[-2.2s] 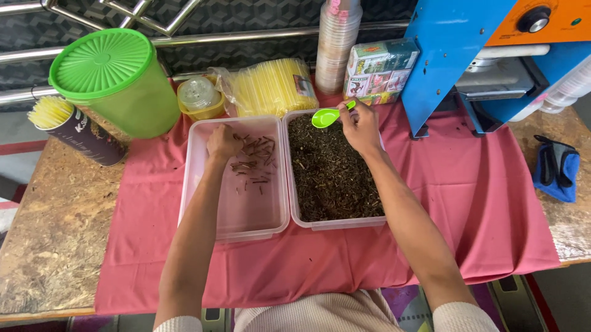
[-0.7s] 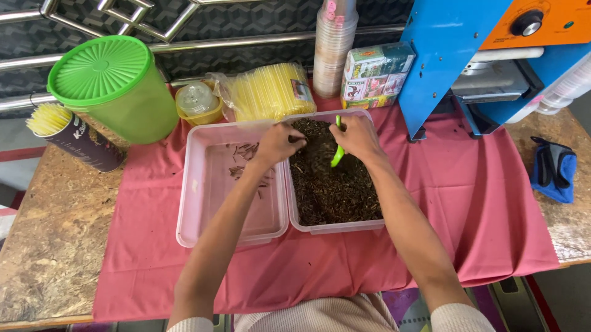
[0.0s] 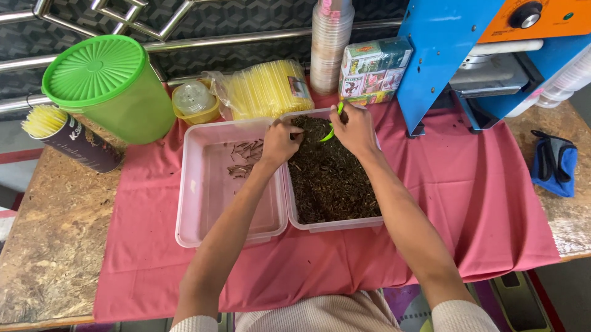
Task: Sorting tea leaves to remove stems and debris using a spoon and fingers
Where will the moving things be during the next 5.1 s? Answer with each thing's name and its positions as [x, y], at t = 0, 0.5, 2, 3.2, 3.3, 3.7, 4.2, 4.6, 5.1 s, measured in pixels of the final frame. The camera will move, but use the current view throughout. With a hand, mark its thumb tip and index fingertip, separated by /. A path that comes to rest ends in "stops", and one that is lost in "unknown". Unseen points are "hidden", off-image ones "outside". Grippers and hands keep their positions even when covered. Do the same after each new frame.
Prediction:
green plastic spoon: [332, 127] [345, 126] [332, 124] [330, 114] [336, 126] [325, 149] [330, 128] [328, 114] [312, 111]
left hand: [301, 136]/[303, 134] [297, 133]/[303, 129] [292, 132]/[293, 126] [289, 134]/[294, 129] [290, 133]/[295, 130] [290, 134]/[295, 133] [291, 136]/[291, 131] stops
right hand: [336, 104]/[340, 121] [340, 111]/[347, 114] [341, 100]/[341, 115] [332, 96]/[336, 103] [331, 102]/[339, 111] [320, 131]/[322, 141] [334, 107]/[331, 124] [332, 101]/[331, 112] [315, 110]/[316, 109]

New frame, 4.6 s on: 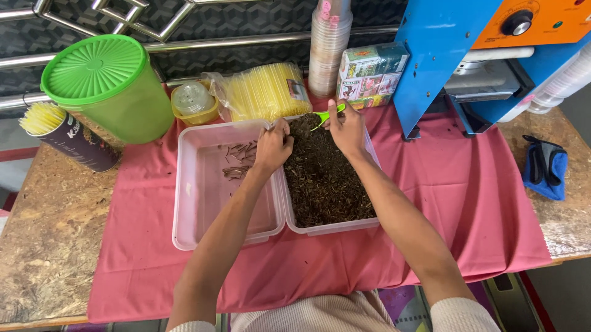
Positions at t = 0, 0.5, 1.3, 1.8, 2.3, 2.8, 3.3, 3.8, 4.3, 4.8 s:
green plastic spoon: [326, 116] [311, 114] [326, 129] [327, 121] [323, 122] [323, 123] [323, 124] [328, 118] [331, 108] [339, 114]
left hand: [288, 139]/[287, 135] [290, 139]/[286, 135] [289, 139]/[286, 137] [288, 139]/[286, 137] [299, 132]/[299, 126] [298, 135]/[301, 135] [299, 136]/[305, 136] [301, 136]/[303, 134] [296, 130]/[292, 133] [294, 128]/[292, 130]
right hand: [330, 104]/[329, 115] [314, 112]/[314, 112] [340, 106]/[342, 118] [340, 99]/[342, 114] [338, 102]/[332, 116] [337, 103]/[333, 116] [337, 103]/[333, 116] [342, 100]/[338, 111] [333, 102]/[335, 102] [335, 105]/[339, 106]

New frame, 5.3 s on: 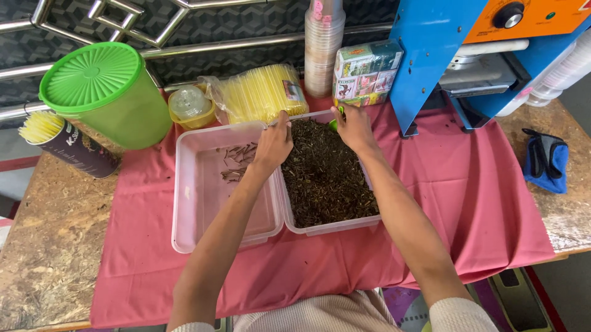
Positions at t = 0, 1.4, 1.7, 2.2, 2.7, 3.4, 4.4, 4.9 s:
green plastic spoon: [336, 120] [334, 122] [331, 121] [323, 118] [322, 119] [322, 119] [330, 111] [320, 114]
right hand: [332, 109]/[338, 118] [331, 108]/[334, 114] [331, 106]/[331, 115] [324, 108]/[319, 116] [333, 104]/[322, 107] [334, 103]/[324, 105] [344, 97]/[335, 100] [336, 97]/[327, 108]

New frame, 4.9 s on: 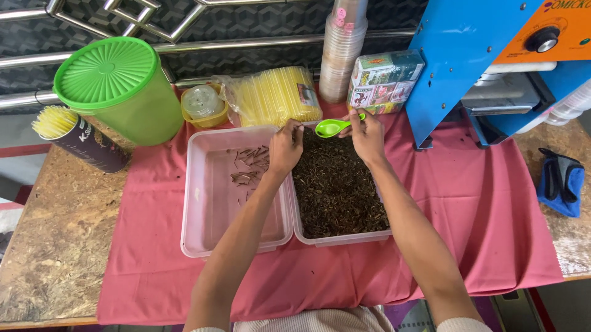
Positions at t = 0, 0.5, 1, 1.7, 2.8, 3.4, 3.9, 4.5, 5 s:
green plastic spoon: [336, 125] [329, 142] [328, 142] [329, 142] [332, 138] [334, 138] [333, 139] [330, 138] [328, 139]
right hand: [353, 110]/[343, 120] [344, 117]/[334, 131] [341, 118]/[333, 132] [342, 118]/[334, 132] [344, 114]/[336, 128] [345, 115]/[339, 128] [345, 114]/[338, 128] [341, 114]/[334, 128] [338, 114]/[332, 128]

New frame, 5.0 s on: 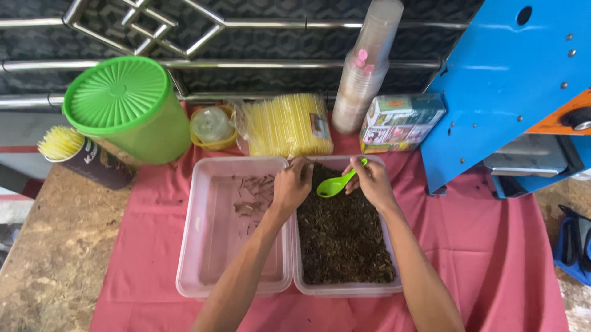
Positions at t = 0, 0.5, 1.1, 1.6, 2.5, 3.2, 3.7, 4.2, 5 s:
green plastic spoon: [338, 183] [341, 180] [350, 176] [354, 171] [355, 173] [358, 169] [350, 166] stops
left hand: [311, 167]/[310, 166] [313, 169]/[313, 167] [311, 171]/[310, 170] [312, 171]/[313, 171] [274, 188]/[264, 189] [328, 180]/[321, 175] [322, 166]/[328, 166] [320, 176]/[325, 173] [321, 177]/[324, 171]
right hand: [351, 158]/[343, 170] [352, 161]/[349, 167] [367, 158]/[359, 165] [369, 158]/[362, 164] [368, 158]/[362, 164] [358, 158]/[361, 156] [352, 155]/[347, 161] [347, 156]/[344, 164] [348, 159]/[344, 163]

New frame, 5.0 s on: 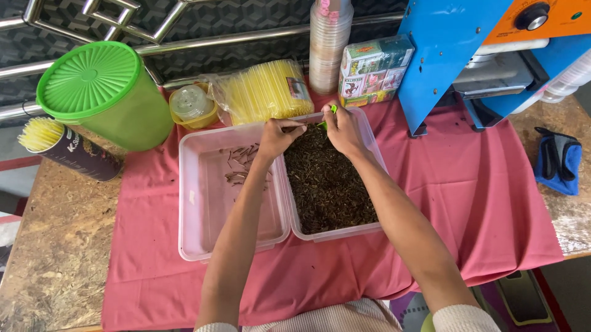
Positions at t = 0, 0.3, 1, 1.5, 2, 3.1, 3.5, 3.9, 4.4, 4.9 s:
green plastic spoon: [327, 119] [329, 118] [329, 119] [329, 120] [329, 121] [330, 118] [342, 113] [344, 127] [336, 122] [331, 123]
left hand: [304, 132]/[306, 126] [306, 129]/[304, 124] [299, 137]/[305, 128] [303, 128]/[305, 121] [301, 124]/[298, 118] [278, 136]/[277, 133] [312, 135]/[309, 135] [304, 120]/[306, 127] [297, 120]/[301, 113] [308, 137]/[313, 132]
right hand: [327, 109]/[323, 114] [331, 106]/[326, 109] [329, 107]/[325, 111] [329, 108]/[325, 113] [333, 107]/[327, 112] [331, 107]/[330, 112] [344, 100]/[346, 103] [350, 98]/[353, 107] [340, 103]/[343, 110] [340, 105]/[336, 118]

